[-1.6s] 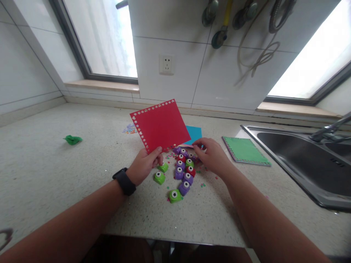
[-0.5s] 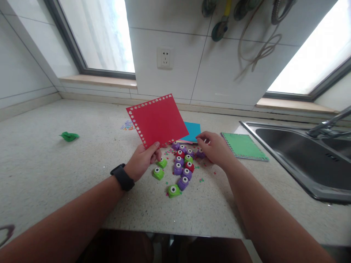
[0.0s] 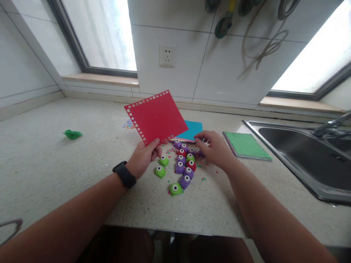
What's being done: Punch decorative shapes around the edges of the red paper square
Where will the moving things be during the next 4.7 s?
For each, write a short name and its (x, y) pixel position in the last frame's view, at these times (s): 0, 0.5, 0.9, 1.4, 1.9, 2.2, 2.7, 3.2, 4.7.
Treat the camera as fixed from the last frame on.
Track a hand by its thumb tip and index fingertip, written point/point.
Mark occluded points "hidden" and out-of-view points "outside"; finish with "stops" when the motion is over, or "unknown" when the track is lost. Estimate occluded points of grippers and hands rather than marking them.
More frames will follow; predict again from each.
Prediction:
red paper square: (157, 119) (158, 119) (159, 119) (159, 119) (159, 119) (158, 119) (156, 118) (148, 117) (150, 121)
purple craft punch: (179, 167) (179, 167) (179, 167) (179, 167) (179, 167) (179, 167) (179, 152) (212, 127) (202, 136)
left hand: (159, 139)/(162, 151) (160, 139)/(161, 152) (161, 139)/(164, 151) (161, 138)/(165, 148) (161, 139)/(160, 155) (161, 139)/(161, 154) (160, 139)/(160, 155) (159, 138)/(164, 151) (161, 140)/(162, 160)
right hand: (196, 140)/(194, 140) (181, 159)/(181, 159) (175, 169)/(177, 166) (180, 159)/(176, 161) (177, 168)/(181, 161) (176, 174)/(185, 163) (179, 156)/(183, 149) (207, 134)/(220, 126) (194, 143)/(203, 132)

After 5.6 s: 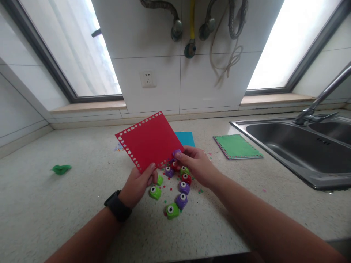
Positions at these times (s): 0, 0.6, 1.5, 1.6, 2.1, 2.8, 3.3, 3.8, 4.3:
purple craft punch: (177, 155) (175, 158) (173, 159) (172, 158) (172, 159) (173, 159) (172, 159) (171, 160) (182, 152)
right hand: (174, 153)/(174, 155) (172, 154)/(173, 157) (171, 154)/(173, 158) (170, 155)/(172, 158) (170, 155)/(172, 160) (170, 155)/(171, 160) (169, 154)/(172, 161) (169, 156)/(171, 161) (180, 145)/(184, 152)

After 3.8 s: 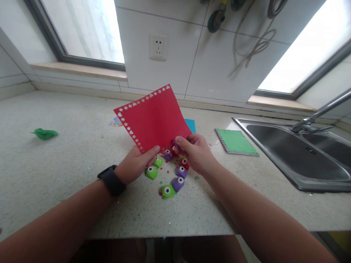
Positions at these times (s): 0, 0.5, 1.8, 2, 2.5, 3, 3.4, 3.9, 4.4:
red paper square: (154, 120) (154, 120) (154, 119) (156, 120) (163, 122) (156, 123) (153, 124) (144, 122) (141, 120)
purple craft punch: (175, 142) (189, 136) (171, 165) stops
left hand: (163, 146)/(151, 161) (158, 144)/(150, 161) (153, 139)/(148, 158) (153, 139)/(150, 157) (152, 142)/(157, 156) (155, 143)/(151, 165) (157, 143)/(150, 164) (154, 139)/(146, 161) (153, 136)/(145, 160)
right hand: (175, 137)/(175, 144) (191, 128)/(191, 136) (168, 163)/(169, 166) (183, 138)/(180, 145) (186, 133)/(186, 137) (179, 138)/(179, 138) (177, 139)/(176, 140) (185, 157)/(185, 159) (189, 166)/(184, 164)

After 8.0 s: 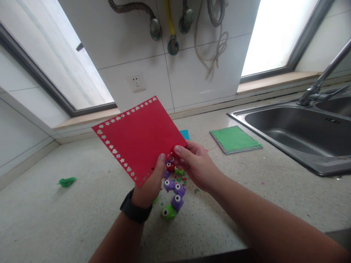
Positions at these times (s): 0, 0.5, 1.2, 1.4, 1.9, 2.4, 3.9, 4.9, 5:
red craft punch: (175, 152) (175, 152) (176, 151) (175, 151) (176, 151) (175, 152) (177, 150) (170, 172) (169, 173)
right hand: (173, 146)/(174, 150) (173, 147)/(174, 152) (173, 147)/(175, 152) (173, 146)/(175, 152) (173, 146)/(175, 152) (173, 147)/(175, 153) (174, 147)/(176, 151) (167, 172)/(170, 172) (167, 171)/(171, 173)

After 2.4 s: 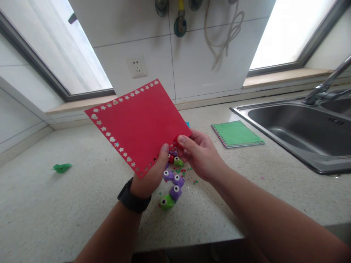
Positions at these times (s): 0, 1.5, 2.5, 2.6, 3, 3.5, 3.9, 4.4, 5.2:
red paper square: (139, 126) hidden (137, 120) (140, 121) (144, 121) (162, 125) (165, 122) (144, 125) (128, 122)
red craft punch: (178, 142) (180, 139) (169, 163) (168, 164) (170, 165) (173, 168) stops
green craft punch: (178, 161) (178, 161) (178, 161) (178, 161) (178, 161) (178, 161) (178, 161) (178, 161) (180, 132)
right hand: (178, 136)/(178, 143) (179, 135)/(180, 140) (167, 162)/(170, 163) (167, 161)/(171, 164) (168, 160)/(171, 164) (179, 132)/(178, 134) (183, 129)/(179, 130) (182, 138)/(182, 144) (178, 138)/(179, 133)

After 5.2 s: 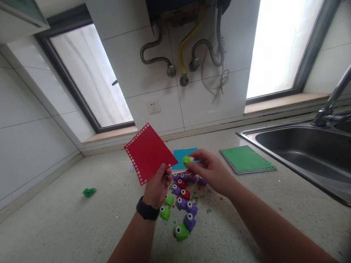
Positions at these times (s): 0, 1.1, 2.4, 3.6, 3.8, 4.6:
red paper square: (149, 153) (150, 160) (155, 154) (156, 159) stops
green craft punch: (189, 161) (189, 173) (186, 168) (184, 171) stops
left hand: (166, 163)/(168, 168) (168, 167)/(170, 175) (170, 166)/(174, 178) (175, 169)/(178, 183) stops
right hand: (187, 166)/(188, 161) (183, 182)/(190, 169) (182, 167)/(182, 170) (181, 170)/(183, 172) stops

